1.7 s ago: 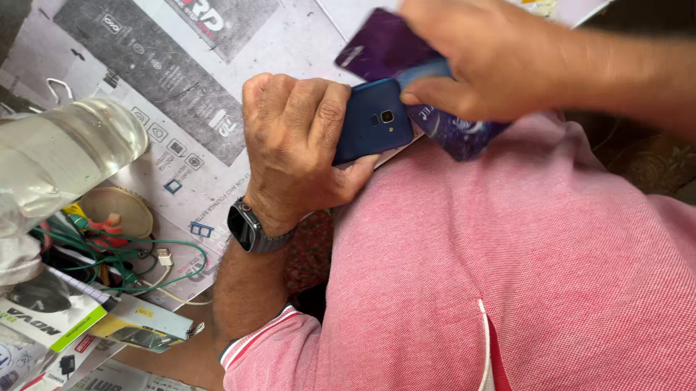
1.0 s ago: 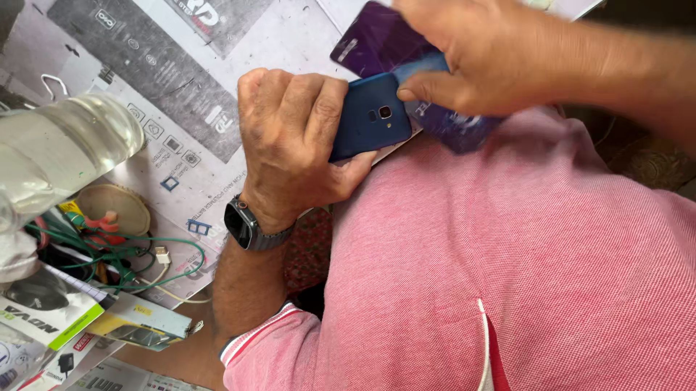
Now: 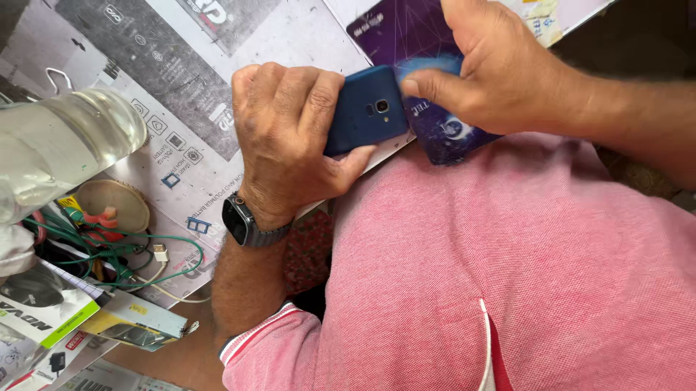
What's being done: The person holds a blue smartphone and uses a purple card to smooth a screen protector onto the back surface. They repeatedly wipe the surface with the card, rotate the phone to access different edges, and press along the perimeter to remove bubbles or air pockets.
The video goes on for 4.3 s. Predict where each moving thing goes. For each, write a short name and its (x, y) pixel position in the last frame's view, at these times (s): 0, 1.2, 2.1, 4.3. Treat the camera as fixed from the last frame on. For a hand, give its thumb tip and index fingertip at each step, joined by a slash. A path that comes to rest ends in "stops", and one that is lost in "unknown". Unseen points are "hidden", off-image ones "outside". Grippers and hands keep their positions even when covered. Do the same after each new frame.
blue smartphone: (340, 115) (325, 97) (320, 98) (320, 119)
purple plastic card: (427, 68) (406, 26) (400, 24) (441, 10)
left hand: (372, 129)/(338, 80) (350, 117)/(320, 58) (347, 123)/(312, 62) (353, 134)/(297, 93)
right hand: (409, 87)/(412, 30) (401, 56)/outside (388, 54)/outside (444, 63)/outside

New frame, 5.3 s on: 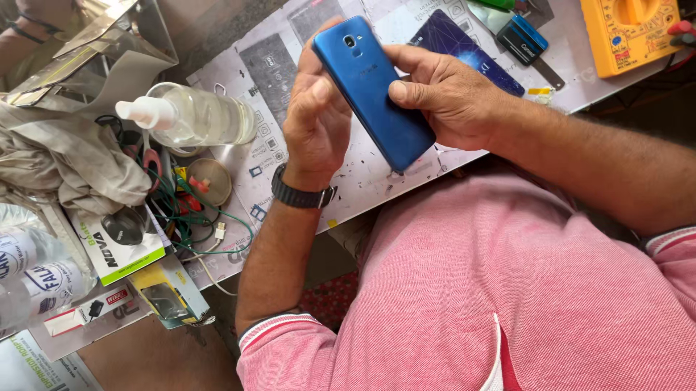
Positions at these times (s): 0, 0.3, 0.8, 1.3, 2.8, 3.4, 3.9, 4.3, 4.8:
blue smartphone: (374, 93) (372, 91) (396, 96) (394, 94) (395, 88) (391, 90) (393, 96) (383, 97) (404, 94)
left hand: (323, 89)/(338, 35) (345, 89)/(334, 21) (386, 110)/(361, 29) (393, 118)/(367, 34) (406, 111)/(372, 28) (399, 107)/(375, 27) (395, 113)/(377, 30) (384, 96)/(378, 31) (408, 108)/(391, 32)
right hand: (396, 90)/(363, 62) (387, 111)/(384, 67) (409, 130)/(389, 53) (409, 133)/(384, 44) (408, 82)/(381, 25) (391, 101)/(377, 31) (403, 91)/(385, 37) (395, 99)/(381, 41) (419, 82)/(414, 53)

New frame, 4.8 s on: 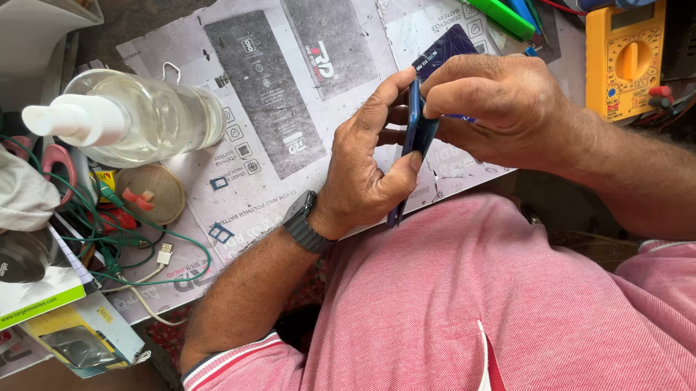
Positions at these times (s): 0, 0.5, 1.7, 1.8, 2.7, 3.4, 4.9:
blue smartphone: (413, 144) (413, 145) (415, 143) (412, 140) (400, 156) (381, 169) (410, 136)
purple plastic card: (457, 61) (457, 61) (483, 84) (481, 83) (491, 80) (474, 80) (446, 113)
left hand: (415, 158)/(404, 77) (410, 164)/(407, 81) (415, 172)/(413, 86) (415, 169)/(406, 86) (401, 167)/(393, 79) (366, 149)/(411, 87) (407, 155)/(407, 72)
right hand: (427, 131)/(433, 108) (429, 127)/(433, 114) (465, 114)/(509, 40) (461, 115)/(507, 42) (483, 89)/(518, 58) (467, 93)/(457, 54) (428, 146)/(425, 105)

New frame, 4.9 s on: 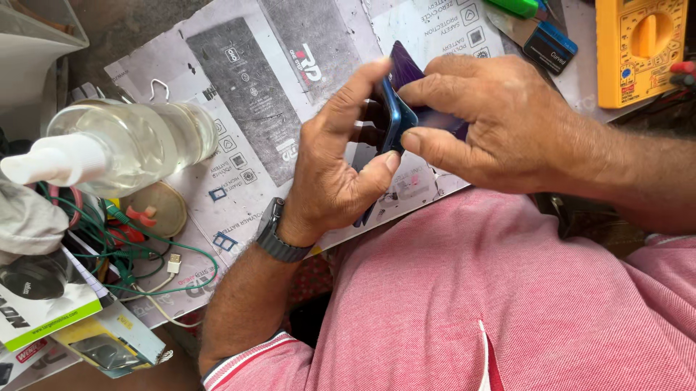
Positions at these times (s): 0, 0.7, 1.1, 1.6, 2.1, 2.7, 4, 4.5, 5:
blue smartphone: (391, 136) (388, 140) (387, 142) (377, 154) (378, 170) (398, 167) (417, 188) stops
purple plastic card: (430, 106) (447, 130) (440, 149) (498, 96) (452, 141) (424, 175) (444, 142) (421, 153) (431, 158)
left hand: (390, 156)/(380, 68) (395, 167)/(393, 95) (402, 159)/(391, 96) (379, 180)/(381, 107) (382, 196)/(377, 105) (393, 187)/(419, 141) (407, 163)/(437, 146) (408, 161)/(438, 150) (416, 163)/(439, 154)
right hand: (412, 145)/(406, 99) (420, 143)/(417, 122) (416, 144)/(425, 144) (490, 107)/(496, 41) (495, 117)/(460, 118) (483, 160)/(464, 144) (454, 159)/(469, 146) (448, 160)/(441, 150) (458, 172)/(446, 154)

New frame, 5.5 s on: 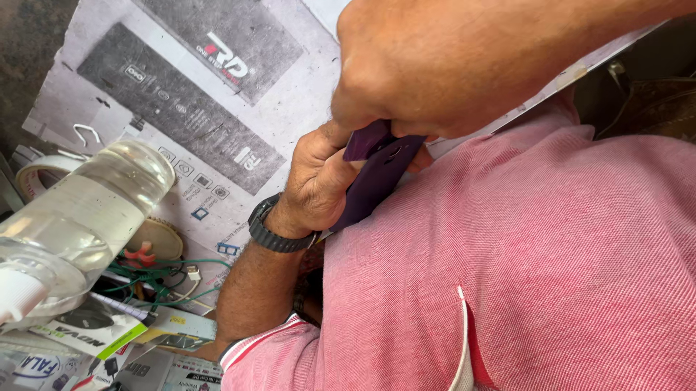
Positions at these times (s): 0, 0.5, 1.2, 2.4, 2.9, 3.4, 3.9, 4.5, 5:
blue smartphone: (374, 182) (376, 184) (371, 182) (365, 182) (342, 178) (350, 181) (351, 181) (346, 179) (349, 176)
purple plastic card: (372, 135) (406, 119) (427, 102) (461, 104) (432, 94) (438, 88) (443, 107) (442, 110) (456, 111)
left hand: (351, 160)/(387, 122) (359, 156)/(401, 123) (352, 158)/(394, 129) (331, 158)/(376, 123) (290, 139)/(344, 106) (301, 139)/(354, 111) (305, 139)/(350, 112) (300, 143)/(346, 103) (302, 144)/(345, 111)
right hand: (417, 117)/(401, 109) (424, 145)/(442, 112) (430, 135)/(440, 115) (438, 126)/(444, 104) (414, 108)/(411, 83) (410, 110)/(413, 78) (418, 128)/(424, 107) (419, 121)/(409, 106) (432, 124)/(430, 106)

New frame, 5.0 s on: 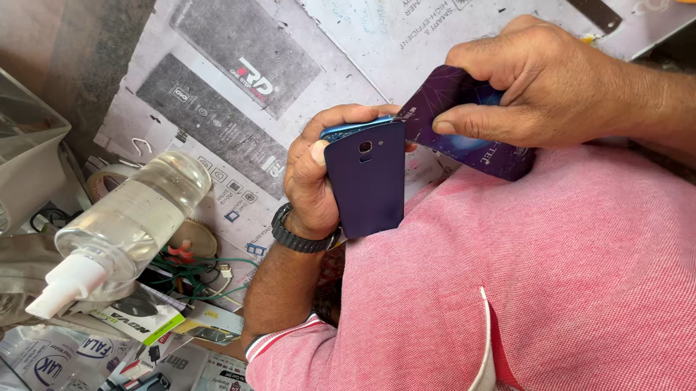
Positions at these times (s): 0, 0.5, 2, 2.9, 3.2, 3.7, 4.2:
blue smartphone: (367, 178) (365, 176) (364, 177) (347, 176) (337, 176) (329, 185) (338, 185)
purple plastic card: (470, 119) (471, 113) (463, 124) (476, 133) (459, 87) (436, 53) (436, 53)
left hand: (325, 148)/(366, 119) (315, 149)/(359, 122) (314, 162)/(350, 125) (286, 149)/(317, 121) (276, 158)/(310, 123) (282, 177)/(315, 122) (296, 174)/(323, 122)
right hand: (448, 132)/(447, 115) (441, 137)/(446, 107) (425, 143)/(434, 123) (446, 144)/(448, 118) (426, 107)/(452, 48) (345, 164)/(314, 146) (356, 153)/(316, 154)

